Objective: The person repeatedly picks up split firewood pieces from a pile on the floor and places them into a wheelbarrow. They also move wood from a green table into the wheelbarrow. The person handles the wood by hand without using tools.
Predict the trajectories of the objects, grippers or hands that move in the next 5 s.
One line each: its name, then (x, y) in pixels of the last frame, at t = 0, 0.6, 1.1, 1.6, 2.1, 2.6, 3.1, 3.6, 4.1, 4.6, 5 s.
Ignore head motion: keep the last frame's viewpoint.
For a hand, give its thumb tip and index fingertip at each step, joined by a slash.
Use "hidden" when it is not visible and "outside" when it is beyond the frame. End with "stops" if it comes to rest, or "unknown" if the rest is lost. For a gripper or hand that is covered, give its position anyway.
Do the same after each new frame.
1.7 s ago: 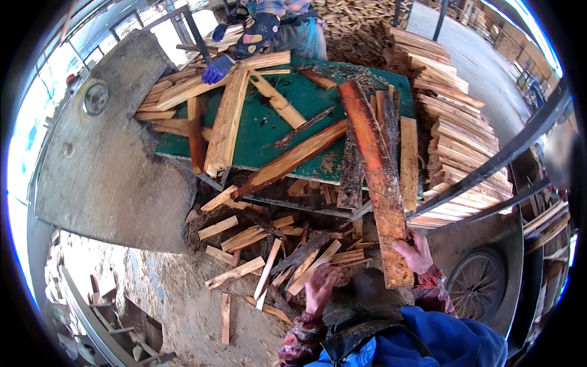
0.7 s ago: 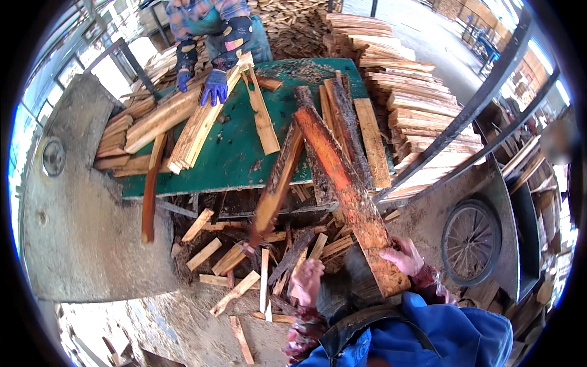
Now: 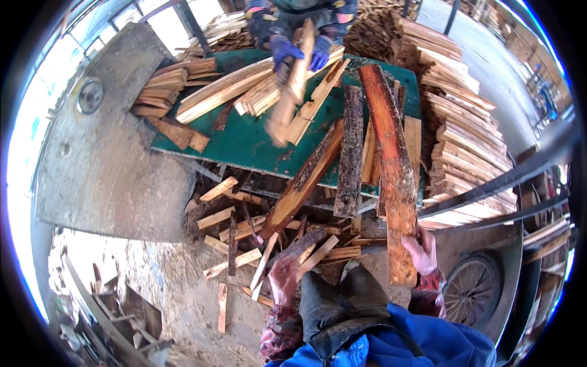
long orange bark slab: (394, 170) (298, 182) (194, 170) (226, 179) (243, 132) (246, 121) (246, 121) (246, 121) (246, 121) (246, 121) hidden
left hand: (295, 262)/(292, 259) (315, 276)/(313, 273) (280, 319)/(282, 320) (277, 313)/(280, 314) (273, 299)/(275, 300) (255, 298)/(258, 299) (268, 215)/(264, 206) (338, 197)/(332, 182) (356, 117)/(344, 98) (327, 117)/(337, 133) (323, 137)/(303, 119)
right hand: (405, 238)/(404, 230) (351, 254)/(348, 235) (233, 203)/(236, 195) (261, 220)/(263, 213) (261, 160)/(264, 158) (250, 163)/(263, 168) (401, 176)/(412, 175) (404, 194)/(423, 183) (397, 194)/(412, 186) (397, 189)/(411, 179) (387, 180)/(402, 170)

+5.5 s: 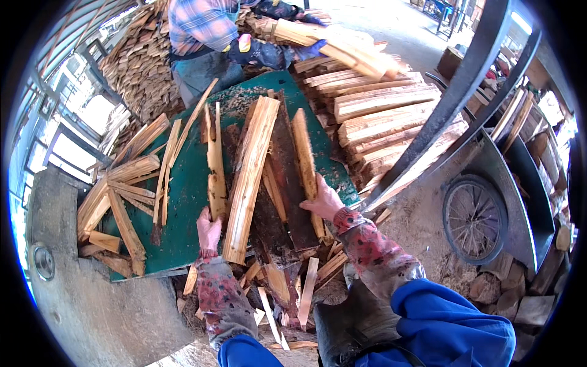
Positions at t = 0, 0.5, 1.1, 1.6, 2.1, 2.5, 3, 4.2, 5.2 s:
bundle of planks and dark bark slabs: (263, 179) (273, 196) (287, 214) (302, 237) (304, 237) (298, 267) (249, 279) (531, 214) hidden
left hand: (219, 210)/(214, 199) (252, 229)/(238, 216) (262, 236)/(262, 236) (287, 259)/(292, 253) (284, 240)/(291, 233) (297, 283)/(294, 275) (286, 322)/(279, 312) (529, 214)/(516, 200) (333, 348)/(334, 350)
right hand: (302, 204)/(318, 174) (314, 219)/(321, 187) (316, 223)/(316, 215) (336, 230)/(331, 237) (334, 218)/(329, 214) (323, 268)/(324, 256) (316, 349)/(309, 302) (526, 233)/(518, 224) (415, 279)/(413, 280)

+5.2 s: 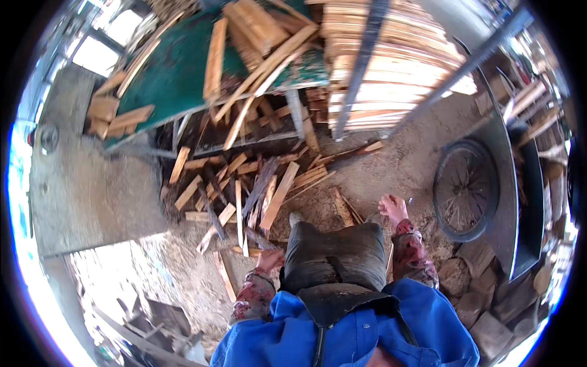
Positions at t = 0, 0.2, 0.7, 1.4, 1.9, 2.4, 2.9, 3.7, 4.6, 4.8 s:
bundle of split wood strips: (249, 37) (249, 37) (249, 37) (235, 41) (233, 49) (235, 51) (245, 40) (255, 39) (257, 67) (263, 68)
bunch of long thin wood strips: (264, 78) (264, 78) (264, 78) (278, 73) (269, 95) (308, 83) (244, 34) hidden hidden hidden
left hand: (282, 250)/(283, 253) (270, 247)/(271, 248) (214, 139)/(210, 139) (216, 85)/(214, 82) (227, 88)/(223, 86) (233, 93)/(224, 88) (239, 80)/(230, 78) (238, 53)/(235, 57) (244, 94)/(234, 100) (250, 89)/(240, 98)
right hand: (384, 197)/(381, 199) (343, 190)/(343, 191) (292, 112)/(293, 118) (276, 92)/(274, 97) (267, 111)/(269, 115) (299, 142)/(301, 145) (259, 59)/(269, 55) (284, 18)/(301, 18) (285, 58)/(301, 42) (292, 60)/(309, 37)

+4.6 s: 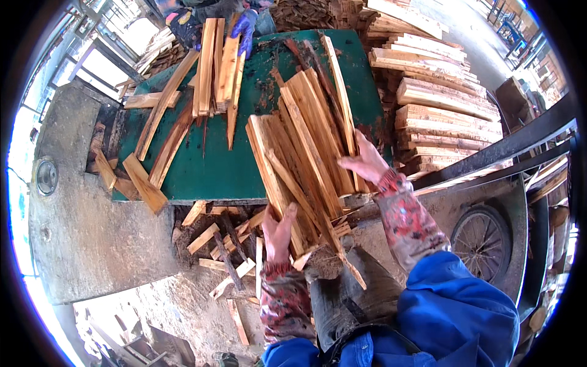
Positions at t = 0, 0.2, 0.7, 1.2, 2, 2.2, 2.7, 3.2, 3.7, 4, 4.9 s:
bundle of split wood strips: (305, 161) (312, 163) (306, 159) (301, 156) (292, 157) (286, 156) (303, 153) (298, 153) (299, 158) (301, 162) (284, 172)
thick pale split plank: hidden hidden hidden hidden (328, 119) (303, 110) (239, 73) stops
short flat tan board: hidden hidden hidden (325, 140) (325, 140) (325, 140) (325, 140) (325, 140) (325, 140) (325, 140) (311, 122)
left hand: (293, 204)/(276, 198) (300, 198)/(283, 197) (294, 181)/(280, 186) (295, 188)/(275, 185) (301, 189)/(281, 181) (300, 188)/(279, 181) (304, 188)/(271, 184) (301, 189)/(276, 182) (294, 193)/(267, 186) (290, 194)/(265, 187) (291, 192)/(274, 182)
right hand: (340, 156)/(357, 128) (350, 164)/(370, 129) (345, 189)/(352, 164) (332, 199)/(332, 173) (365, 151)/(357, 151) (335, 133)/(335, 130) (330, 112)/(337, 114) (332, 164)/(336, 144) (338, 198)/(337, 170) (347, 212)/(350, 185) (336, 125)/(327, 127)

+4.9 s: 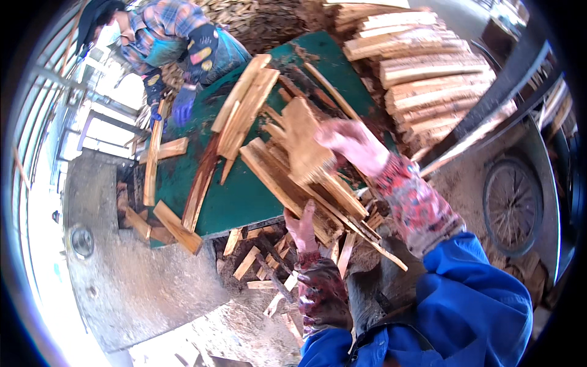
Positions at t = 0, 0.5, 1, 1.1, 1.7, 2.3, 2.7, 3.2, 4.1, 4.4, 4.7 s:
bundle of split wood strips: (298, 188) (307, 170) (319, 164) (320, 162) (324, 176) (332, 195) (343, 199) (343, 223) (450, 201) (508, 204) (558, 203)
short flat tan board: (305, 139) (251, 101) (242, 104) stops
left hand: (310, 204)/(293, 199) (315, 201)/(295, 196) (304, 197)/(292, 198) (301, 195)/(293, 195) (287, 211)/(298, 204) (307, 218)/(322, 206) (323, 236)/(341, 223) (320, 282)/(336, 263) (427, 311)/(433, 274) (526, 278)/(518, 257) unknown
right hand: (321, 140)/(316, 142) (258, 142)/(260, 129) (350, 135)/(360, 107) (344, 139)/(355, 110) (343, 175)/(349, 164) (349, 204)/(359, 179) (366, 224)/(370, 200) (362, 276)/(368, 240) (484, 328)/(503, 285) (529, 300)/(538, 275) unknown

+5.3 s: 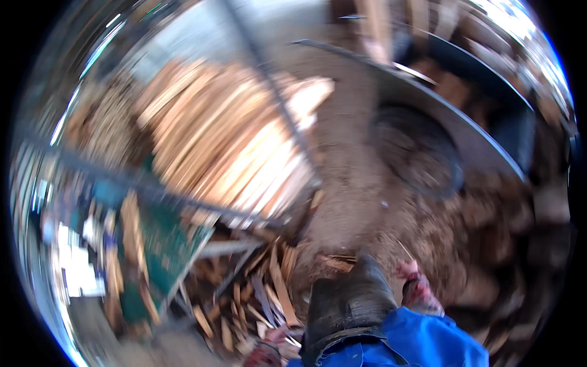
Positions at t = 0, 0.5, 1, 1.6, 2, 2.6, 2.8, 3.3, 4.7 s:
dark rough bark slab: (151, 266) (151, 266) (151, 266) (151, 266) (151, 266) (167, 266) (154, 262) (174, 281) (177, 287)
split plank with reddish bark back: hidden hidden hidden hidden hidden (129, 273) (129, 273) (129, 273) (161, 305)
left hand: (285, 320)/(286, 326) (290, 324)/(296, 325) (286, 348)/(290, 349) (291, 358)/(297, 358) (257, 354)/(261, 353) (232, 348)/(234, 346) (242, 356)/(245, 354) (188, 341)/(188, 341) (190, 331)/(187, 326)
right hand: (400, 259)/(399, 263) (293, 257)/(295, 254) (264, 263)/(267, 257) (261, 273)/(264, 269) (208, 285)/(208, 280) (161, 288)/(154, 272) (160, 289)/(155, 277) (175, 306)/(174, 297) (179, 317)/(183, 309)

